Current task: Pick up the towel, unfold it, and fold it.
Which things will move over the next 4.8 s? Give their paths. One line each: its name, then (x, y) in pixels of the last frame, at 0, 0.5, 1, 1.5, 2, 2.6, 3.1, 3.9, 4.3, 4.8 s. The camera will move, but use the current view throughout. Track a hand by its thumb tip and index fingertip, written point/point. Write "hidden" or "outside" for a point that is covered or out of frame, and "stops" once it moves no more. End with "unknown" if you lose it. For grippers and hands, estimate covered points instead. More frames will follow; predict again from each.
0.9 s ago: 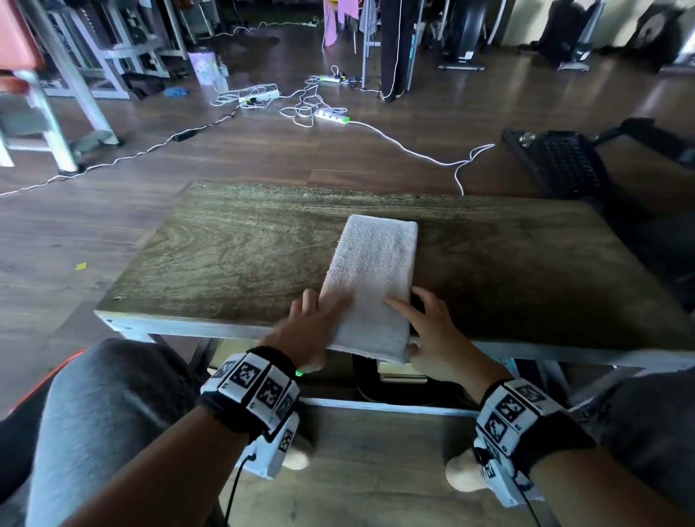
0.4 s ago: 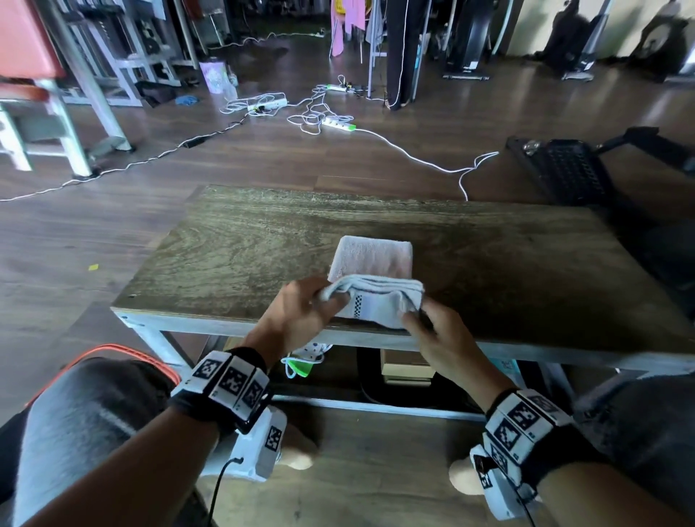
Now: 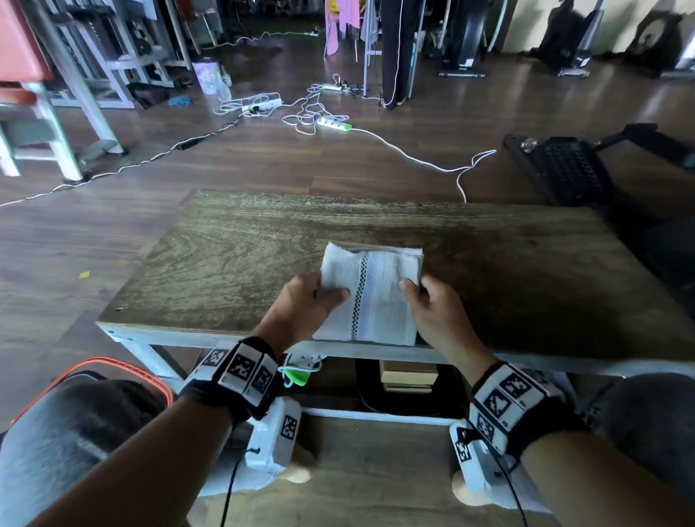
white towel with a checkered stripe: (369, 294) (347, 293) (329, 291) (328, 294) (330, 294) (333, 295) (329, 297) (330, 302) (335, 323) (291, 304)
left hand: (345, 293)/(323, 306) (318, 262)/(315, 241) (370, 325)/(364, 294) (376, 322)/(374, 291) (336, 287)/(332, 262) (325, 283)/(325, 259) (311, 283)/(309, 258) (311, 289)/(283, 272) (325, 321)/(299, 324) (271, 289)/(268, 285)
right hand: (403, 280)/(404, 296) (384, 286)/(391, 293) (378, 315)/(373, 296) (381, 319)/(375, 299) (328, 280)/(332, 260) (341, 284)/(347, 260) (349, 285)/(356, 261) (360, 291)/(370, 266) (359, 305)/(362, 280) (318, 278)/(323, 274)

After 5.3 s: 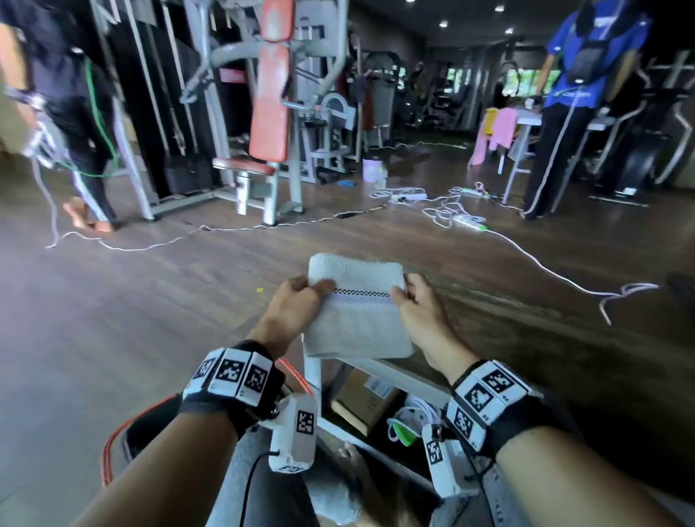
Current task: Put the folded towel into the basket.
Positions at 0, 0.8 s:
white towel with a checkered stripe: (357, 308) (194, 362)
left hand: (336, 279)/(336, 291) (155, 363)/(161, 355)
right hand: (393, 284)/(391, 279) (218, 338)/(220, 317)

